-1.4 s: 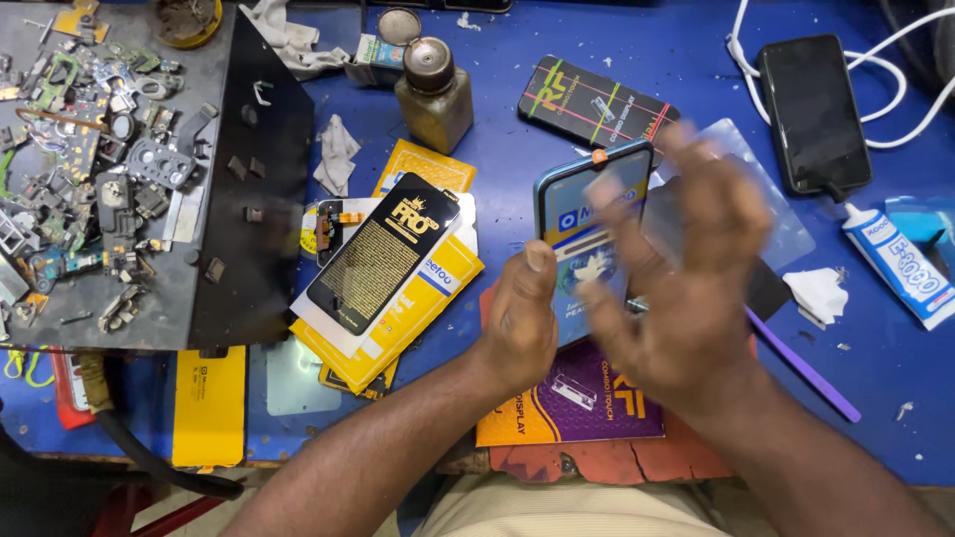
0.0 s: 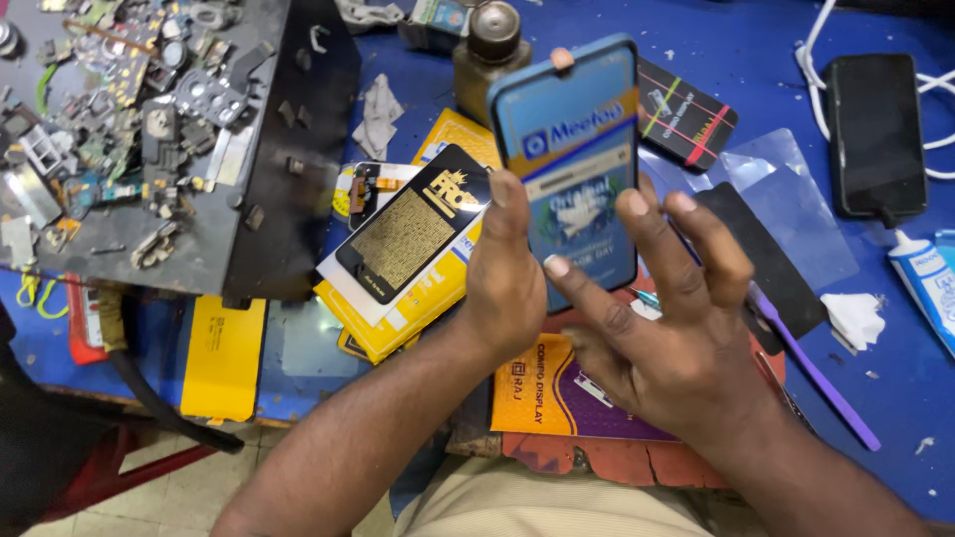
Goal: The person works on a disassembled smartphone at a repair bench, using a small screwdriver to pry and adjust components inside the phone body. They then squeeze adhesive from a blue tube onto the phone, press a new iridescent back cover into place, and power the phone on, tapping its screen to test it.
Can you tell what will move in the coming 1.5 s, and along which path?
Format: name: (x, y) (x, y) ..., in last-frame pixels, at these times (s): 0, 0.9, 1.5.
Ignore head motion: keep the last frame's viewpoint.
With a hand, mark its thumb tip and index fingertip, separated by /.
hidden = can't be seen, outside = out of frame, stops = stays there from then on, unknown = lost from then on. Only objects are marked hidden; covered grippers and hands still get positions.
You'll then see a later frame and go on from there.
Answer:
blue smartphone with printed screen film: (567, 176) (631, 232) (529, 159)
left hand: (503, 198)/(595, 181) (567, 242)/(619, 246) (440, 166)/(576, 136)
right hand: (589, 297)/(582, 243) (631, 255)/(653, 178) (602, 292)/(577, 249)

